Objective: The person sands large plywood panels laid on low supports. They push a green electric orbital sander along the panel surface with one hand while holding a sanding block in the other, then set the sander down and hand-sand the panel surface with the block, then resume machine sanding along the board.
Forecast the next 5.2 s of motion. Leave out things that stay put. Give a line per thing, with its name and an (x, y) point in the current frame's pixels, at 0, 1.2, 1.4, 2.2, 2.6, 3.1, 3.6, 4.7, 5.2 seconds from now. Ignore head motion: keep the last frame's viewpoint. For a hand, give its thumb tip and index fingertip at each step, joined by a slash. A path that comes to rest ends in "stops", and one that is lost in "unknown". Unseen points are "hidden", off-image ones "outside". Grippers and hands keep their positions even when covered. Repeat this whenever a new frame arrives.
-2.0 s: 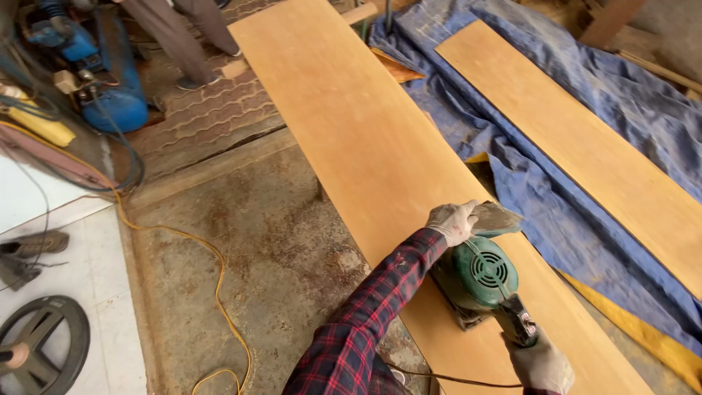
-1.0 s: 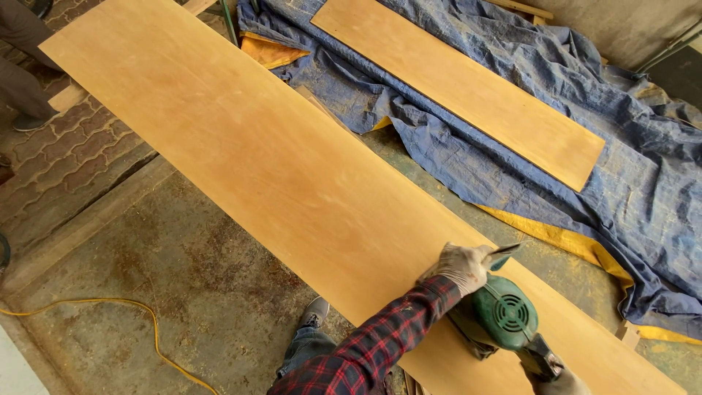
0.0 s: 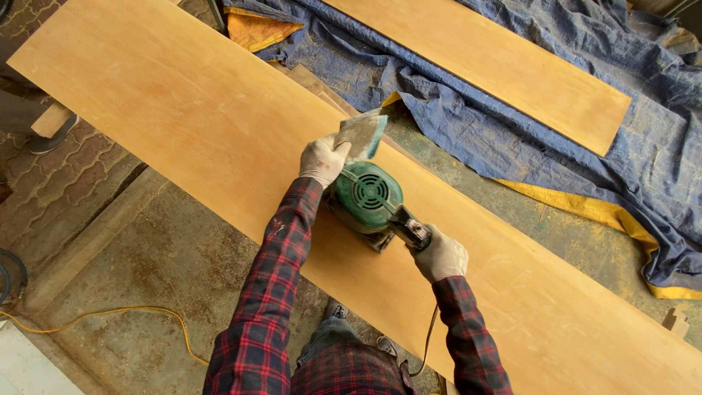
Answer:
green electric sander: (369, 201) (425, 257) (398, 269) (450, 281) (492, 302) (468, 316) (462, 336) (569, 364) (533, 374)
bunch of worn sandpaper sheets: (361, 136) (430, 192) (403, 204) (468, 215) (512, 238) (485, 251) (483, 271) (594, 303) (579, 321)
left hand: (349, 143)/(347, 141) (416, 199)/(412, 197) (389, 210)/(385, 210) (456, 219)/(448, 218) (498, 243)/(491, 237) (473, 258)/(465, 253) (473, 278)/(465, 274) (580, 309)/(571, 302) (568, 321)/(560, 308)
right hand: (407, 244)/(420, 228) (466, 304)/(477, 286) (443, 313)/(455, 295) (484, 334)/(496, 317) (517, 359)/(534, 345) (500, 370)/(513, 350) (494, 389)/(509, 370) outside outside

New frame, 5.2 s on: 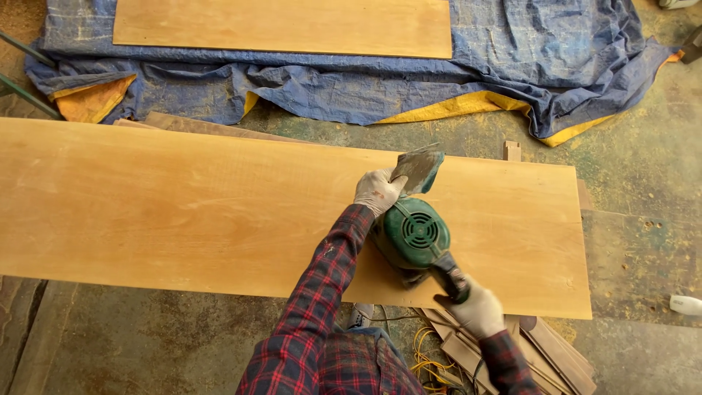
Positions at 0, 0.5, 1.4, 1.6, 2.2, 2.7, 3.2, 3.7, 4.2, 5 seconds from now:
green electric sander: (416, 237) (374, 199) (392, 256) (402, 220) (379, 237) (357, 231) (352, 186) (334, 256) (359, 192) (316, 250)
bunch of worn sandpaper sheets: (417, 171) (405, 138) (436, 192) (438, 155) (420, 171) (397, 165) (391, 120) (383, 191) (398, 129) (359, 180)
left hand: (405, 176)/(402, 171) (395, 139)/(393, 136) (422, 194)/(422, 198) (426, 156)/(423, 160) (405, 172)/(406, 174) (382, 169)/(381, 174) (378, 124)/(378, 128) (365, 194)/(361, 198) (385, 135)/(387, 140) (342, 187)/(331, 193)
right hand: (438, 299)/(453, 276) (360, 261)/(383, 252) (371, 320)/(385, 324) (391, 283)/(409, 282) (360, 303)/(381, 301) (339, 295)/(361, 296) (332, 247)/(360, 240) (309, 316)/(334, 309) (338, 252)/(365, 247) (295, 312)/(323, 300)

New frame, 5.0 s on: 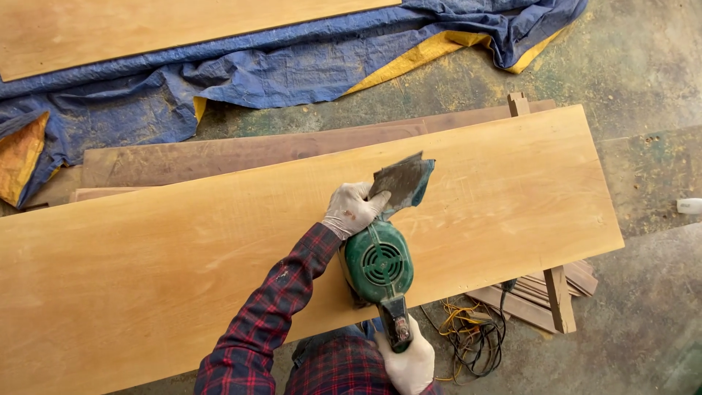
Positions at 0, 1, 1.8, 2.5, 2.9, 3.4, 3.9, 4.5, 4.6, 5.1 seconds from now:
green electric sander: (377, 267) (372, 256) (338, 194) (310, 269) (379, 217) (411, 230) (334, 234) (171, 283) (164, 291) (182, 284)
bunch of worn sandpaper sheets: (401, 183) (392, 173) (350, 109) (313, 178) (386, 133) (425, 145) (337, 143) (155, 200) (148, 203) (165, 186)
left hand: (387, 196)/(373, 204) (377, 185)/(362, 197) (337, 120)/(334, 131) (301, 196)/(307, 192) (377, 145)/(372, 150) (414, 161)/(407, 169) (328, 162)/(332, 168) (144, 211)/(147, 219) (138, 220)/(146, 224) (160, 206)/(165, 210)
right hand: (378, 334)/(398, 311) (375, 327)/(390, 307) (342, 266)/(363, 243) (327, 344)/(342, 308) (386, 288)/(403, 267) (412, 299)/(428, 288) (340, 306)/(359, 290) (209, 350)/(226, 312) (204, 363)/(218, 327) (204, 365)/(226, 316)

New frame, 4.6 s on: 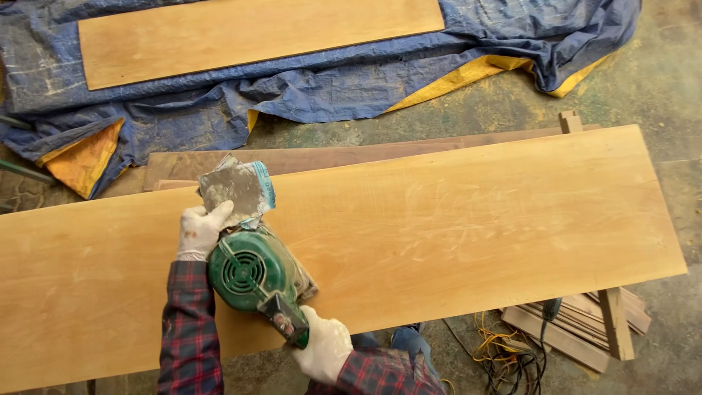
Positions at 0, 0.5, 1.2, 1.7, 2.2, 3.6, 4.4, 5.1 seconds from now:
green electric sander: (250, 274) (265, 270) (300, 297) (309, 213) (323, 218) (354, 232) (254, 274) (405, 270)
bunch of worn sandpaper sheets: (237, 191) (255, 175) (322, 219) (327, 136) (351, 142) (380, 154) (272, 182) (435, 188)
left hand: (229, 206)/(233, 210) (250, 193)/(251, 198) (307, 220)/(312, 207) (315, 138)/(319, 131) (337, 144)/(344, 139) (368, 157)/(369, 155) (260, 193)/(265, 196) (423, 195)/(419, 203)
right hand: (288, 347)/(299, 313) (285, 350)/(304, 304) (307, 372)/(331, 344) (311, 282)/(335, 267) (316, 291)/(336, 287) (342, 303)/(363, 298) (257, 356)/(281, 326) (398, 338)/(418, 331)

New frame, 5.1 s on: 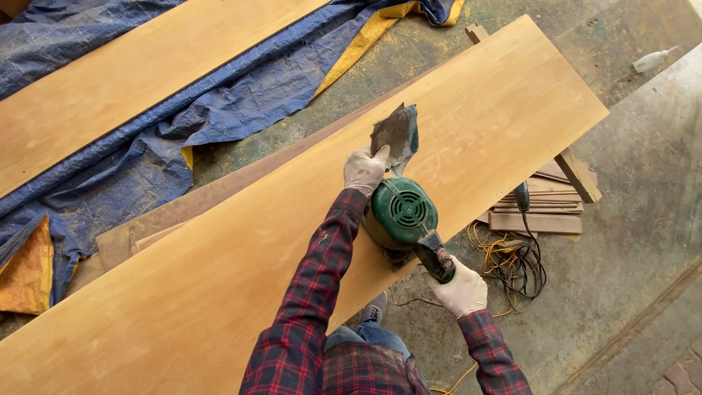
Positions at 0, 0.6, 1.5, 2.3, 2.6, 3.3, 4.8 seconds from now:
green electric sander: (403, 216) (342, 238) (288, 269) (419, 198) (419, 160) (429, 161) (438, 197)
bunch of worn sandpaper sheets: (396, 135) (339, 154) (258, 183) (403, 118) (399, 81) (412, 81) (426, 111)
left hand: (389, 146)/(388, 155) (329, 166)/(330, 170) (254, 199)/(259, 201) (398, 128)/(399, 135) (394, 93)/(396, 101) (408, 95)/(409, 105) (423, 131)/(424, 140)
right hand: (423, 275)/(436, 262) (360, 304)/(374, 284) (326, 333)/(334, 302) (443, 259)/(449, 241) (449, 211)/(458, 188) (457, 218)/(462, 194) (462, 259)/(463, 234)

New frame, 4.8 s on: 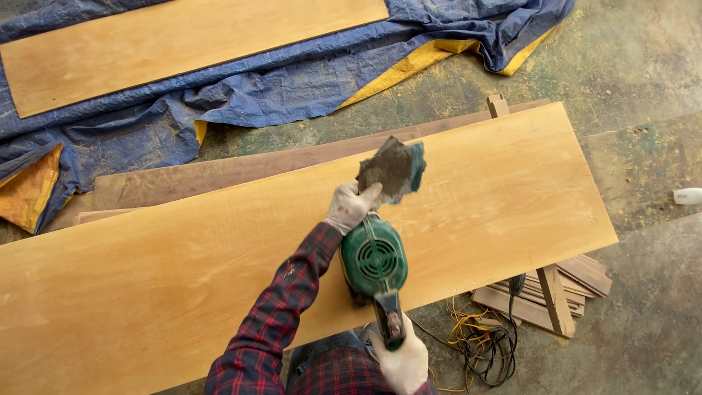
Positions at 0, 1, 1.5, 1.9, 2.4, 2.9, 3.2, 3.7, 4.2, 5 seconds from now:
green electric sander: (374, 262) (355, 215) (331, 280) (315, 258) (387, 212) (426, 217) (402, 238) (387, 220) (378, 269) (328, 260)
bunch of worn sandpaper sheets: (393, 170) (365, 123) (334, 187) (316, 165) (399, 122) (432, 128) (414, 146) (395, 132) (399, 179) (324, 170)
left hand: (381, 189)/(381, 198) (357, 140)/(357, 148) (324, 209)/(327, 216) (308, 184)/(313, 186) (390, 137)/(386, 149) (422, 144)/(420, 156) (402, 165)/(399, 175) (386, 149)/(383, 162) (387, 196)/(381, 211) (319, 190)/(319, 192)
right hand: (373, 335)/(392, 307) (359, 287)/(376, 265) (344, 352)/(359, 315) (325, 333)/(342, 299) (388, 281)/(403, 270) (434, 281)/(453, 271) (403, 307)/(422, 292) (391, 287)/(415, 270) (374, 342)/(392, 320) (346, 338)/(362, 300)

